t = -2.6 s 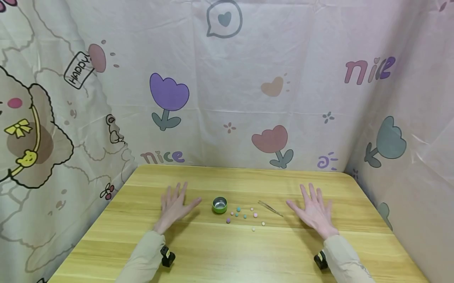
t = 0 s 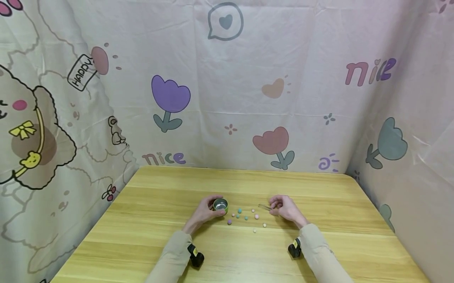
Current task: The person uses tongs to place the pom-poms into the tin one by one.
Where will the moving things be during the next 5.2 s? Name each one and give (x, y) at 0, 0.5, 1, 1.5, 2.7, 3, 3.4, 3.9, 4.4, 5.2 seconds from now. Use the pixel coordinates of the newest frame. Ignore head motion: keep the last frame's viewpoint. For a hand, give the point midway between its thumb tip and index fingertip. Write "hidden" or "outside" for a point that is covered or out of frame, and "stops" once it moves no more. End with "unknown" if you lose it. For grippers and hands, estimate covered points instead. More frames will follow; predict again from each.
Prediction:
metal tweezers: (270, 208) (269, 208) (273, 206) (273, 210) (274, 223) (274, 222) (274, 222) (269, 218) (261, 209) (242, 200)
small white pom-pom: (265, 226) (265, 226) (265, 226) (265, 226) (265, 226) (265, 226) (264, 225) (259, 220) (251, 210) (230, 202)
right hand: (266, 211) (266, 212) (267, 211) (269, 215) (271, 226) (271, 225) (271, 225) (267, 220) (258, 213) (237, 203)

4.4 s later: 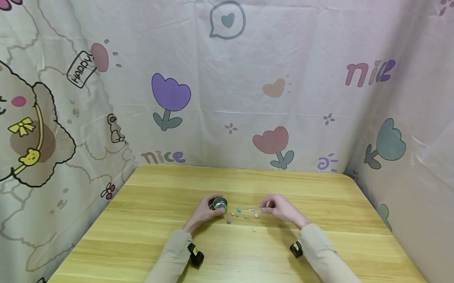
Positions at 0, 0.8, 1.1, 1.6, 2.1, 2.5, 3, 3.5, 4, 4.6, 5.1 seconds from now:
metal tweezers: (261, 208) (242, 199) (236, 199) (232, 198) (234, 198) (239, 200) (248, 203) (257, 209) (265, 217) (264, 226) (264, 226)
small white pom-pom: (250, 209) (230, 201) (225, 200) (221, 206) hidden hidden hidden hidden hidden hidden hidden
right hand: (258, 212) (237, 202) (230, 201) (227, 201) (230, 202) (234, 203) (244, 207) (254, 213) (261, 222) (262, 229) (261, 230)

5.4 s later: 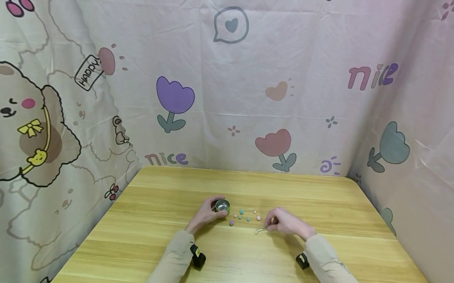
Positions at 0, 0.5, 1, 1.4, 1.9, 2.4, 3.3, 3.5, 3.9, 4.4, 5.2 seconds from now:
metal tweezers: (266, 228) (266, 228) (266, 227) (265, 223) (261, 218) (256, 212) (244, 202) (240, 201) (236, 201) stops
small white pom-pom: (257, 232) (256, 231) (256, 229) (254, 225) (250, 219) (245, 213) (233, 204) (230, 203) (226, 202) (224, 203) hidden
right hand: (263, 232) (263, 231) (263, 229) (261, 226) (258, 222) (252, 216) (240, 205) (236, 204) (231, 204) stops

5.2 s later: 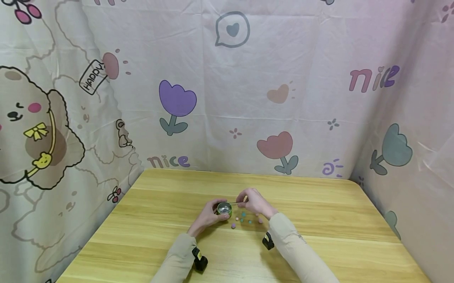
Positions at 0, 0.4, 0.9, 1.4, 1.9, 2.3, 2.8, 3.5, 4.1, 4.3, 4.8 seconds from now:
metal tweezers: (237, 203) (239, 203) (243, 202) (250, 204) (258, 207) (264, 208) (267, 212) stops
right hand: (233, 206) (234, 206) (239, 206) (246, 207) (254, 210) (260, 212) (264, 216) stops

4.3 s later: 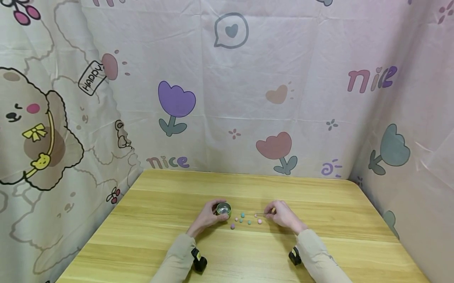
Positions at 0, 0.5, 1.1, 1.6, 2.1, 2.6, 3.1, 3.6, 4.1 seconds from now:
metal tweezers: (265, 214) (265, 214) (261, 210) (253, 207) (246, 205) (239, 205) (236, 204) (236, 204) (240, 206)
small pale pink pom-pom: (256, 215) (255, 214) (251, 212) (243, 208) (235, 206) (228, 206) (225, 206) hidden hidden
right hand: (262, 219) (262, 216) (257, 214) (250, 211) (241, 208) (234, 208) stops

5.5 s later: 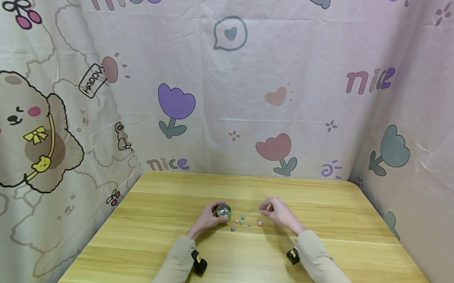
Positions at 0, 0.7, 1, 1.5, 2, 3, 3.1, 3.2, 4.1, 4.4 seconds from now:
metal tweezers: (260, 211) (267, 216) (268, 217) (270, 220) (269, 220) (269, 220) (270, 220) (269, 220) (261, 216) (255, 213)
larger pink pom-pom: (260, 223) (260, 223) (260, 223) (260, 223) (260, 223) (260, 223) (260, 223) (259, 222) (250, 216) (244, 214)
right hand: (257, 213) (263, 219) (264, 221) (267, 224) (267, 225) (267, 225) (267, 224) (266, 224) (257, 218) (251, 216)

